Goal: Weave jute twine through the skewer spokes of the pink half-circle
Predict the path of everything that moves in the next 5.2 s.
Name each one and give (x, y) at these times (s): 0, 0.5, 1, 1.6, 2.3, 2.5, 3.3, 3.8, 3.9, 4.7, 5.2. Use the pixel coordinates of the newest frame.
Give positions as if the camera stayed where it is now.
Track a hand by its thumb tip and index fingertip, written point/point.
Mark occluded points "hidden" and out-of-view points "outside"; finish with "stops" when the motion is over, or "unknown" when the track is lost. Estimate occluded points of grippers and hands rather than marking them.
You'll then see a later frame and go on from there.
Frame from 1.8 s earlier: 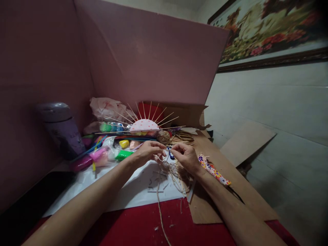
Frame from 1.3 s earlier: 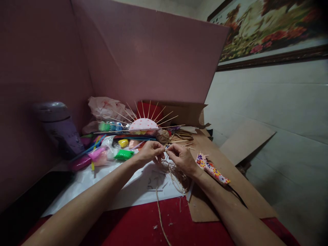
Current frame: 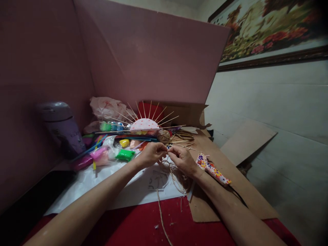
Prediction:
left hand: (167, 154)/(168, 154) (163, 157)/(163, 159) (166, 157)/(164, 158) (166, 152)/(168, 152) (163, 155)/(162, 157) (165, 156)/(163, 157) (163, 150)/(165, 152) (163, 152)/(165, 153) (163, 152)/(165, 153) (164, 156)/(165, 157) (163, 156)/(163, 159)

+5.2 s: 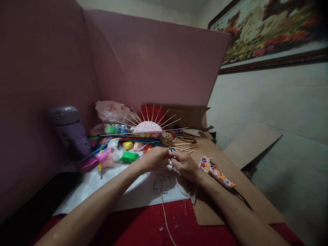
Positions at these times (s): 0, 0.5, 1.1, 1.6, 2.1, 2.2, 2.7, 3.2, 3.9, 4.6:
length of jute twine: (172, 174) (171, 169) (171, 174) (171, 172) (172, 169) (172, 169) (171, 169) (169, 166) (173, 165) (168, 163)
left hand: (166, 158)/(167, 161) (167, 157)/(169, 153) (166, 159)/(167, 161) (165, 158)/(164, 161) (166, 154)/(164, 160) (165, 153)/(165, 158) (169, 154)/(168, 159) (165, 157)/(167, 158) (173, 147)/(173, 148) (171, 142)/(170, 145)
right hand: (173, 160)/(167, 162) (171, 157)/(171, 162) (173, 160)/(170, 163) (173, 160)/(169, 163) (171, 155)/(167, 158) (171, 153)/(167, 156) (172, 158)/(166, 158) (171, 156)/(165, 158) (174, 146)/(172, 153) (170, 151)/(170, 160)

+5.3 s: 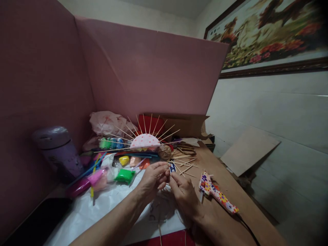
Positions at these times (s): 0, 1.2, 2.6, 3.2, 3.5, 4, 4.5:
left hand: (170, 166)/(169, 166) (174, 170)/(172, 176) (169, 164)/(167, 162) (167, 168)/(169, 168) (168, 170)/(170, 172) (170, 169)/(167, 176) (174, 175)/(171, 172)
right hand: (169, 177)/(171, 188) (175, 173)/(171, 173) (170, 170)/(171, 177) (170, 172)/(173, 177) (171, 171)/(170, 177) (171, 173)/(172, 178) (173, 171)/(175, 175)

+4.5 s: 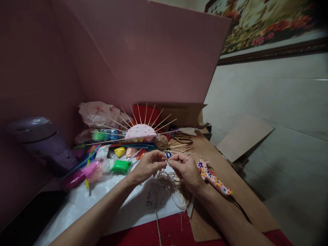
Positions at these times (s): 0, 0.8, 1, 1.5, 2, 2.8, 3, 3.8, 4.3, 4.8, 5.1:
pink half-circle with skewer spokes: (141, 131) (141, 131) (141, 131) (141, 131) (139, 131) (144, 119) (140, 117) (145, 120) (144, 120) (146, 122) (154, 127)
length of jute twine: (167, 178) (167, 176) (166, 176) (166, 177) (164, 176) (173, 176) (175, 176) (181, 176) stops
left hand: (169, 163)/(166, 161) (167, 160)/(165, 162) (166, 159)/(163, 163) (164, 156)/(163, 158) (140, 131)/(144, 137) (147, 125)/(142, 123) (142, 123)/(139, 121) (144, 126)/(142, 124) (143, 127)/(141, 124) (146, 128)/(144, 126) (153, 133)/(152, 130)
right hand: (168, 160)/(170, 164) (166, 159)/(168, 164) (166, 159)/(167, 164) (166, 158)/(167, 163) (167, 157)/(167, 161) (193, 143)/(191, 146) (203, 141)/(201, 144) (214, 138)/(211, 140) (211, 137)/(210, 138) (204, 138)/(207, 137) (189, 144)/(188, 145)

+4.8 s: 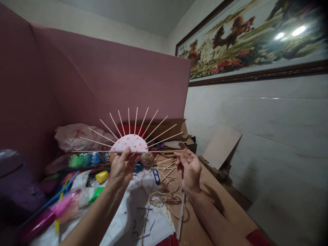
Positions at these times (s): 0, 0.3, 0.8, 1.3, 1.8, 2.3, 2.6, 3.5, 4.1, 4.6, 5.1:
pink half-circle with skewer spokes: (130, 143) (138, 147) (145, 152) (149, 154) (149, 156) (149, 156) (148, 157) (143, 157) (145, 159) stops
length of jute twine: (165, 197) (164, 195) (162, 193) (161, 197) (161, 197) (158, 201) stops
left hand: (131, 149)/(128, 147) (138, 153)/(137, 150) (145, 156)/(145, 154) (148, 157)/(148, 155) (148, 158)/(149, 154) (154, 158)/(152, 150) (153, 159)/(153, 156) (150, 159)/(150, 156) (153, 160)/(154, 159) stops
right hand: (183, 153)/(187, 152) (170, 160)/(171, 161) (169, 163)/(168, 164) (169, 166)/(171, 162) (169, 168)/(167, 166) (164, 178)/(162, 177) (166, 174)/(164, 173) (166, 178)/(164, 173) (165, 179)/(163, 169) (165, 179)/(163, 170) (166, 180)/(166, 171)

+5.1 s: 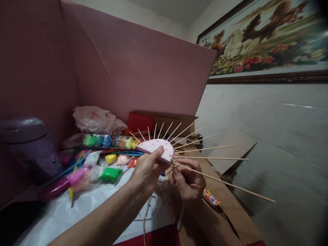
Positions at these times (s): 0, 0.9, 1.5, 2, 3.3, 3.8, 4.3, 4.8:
pink half-circle with skewer spokes: (158, 148) (160, 148) (155, 143) (159, 147) (150, 138) (150, 139) stops
left hand: (164, 149)/(165, 149) (167, 150)/(168, 149) (165, 145)/(161, 142) (168, 148)/(167, 145) (162, 144)/(158, 141) (162, 148)/(157, 146) (163, 150)/(161, 148) (164, 149)/(163, 148)
right hand: (175, 171)/(176, 162) (176, 171)/(179, 161) (176, 168)/(176, 162) (175, 172)/(174, 164) (169, 166)/(168, 165) (166, 165)/(165, 169) (166, 165)/(164, 170) (165, 166)/(163, 171)

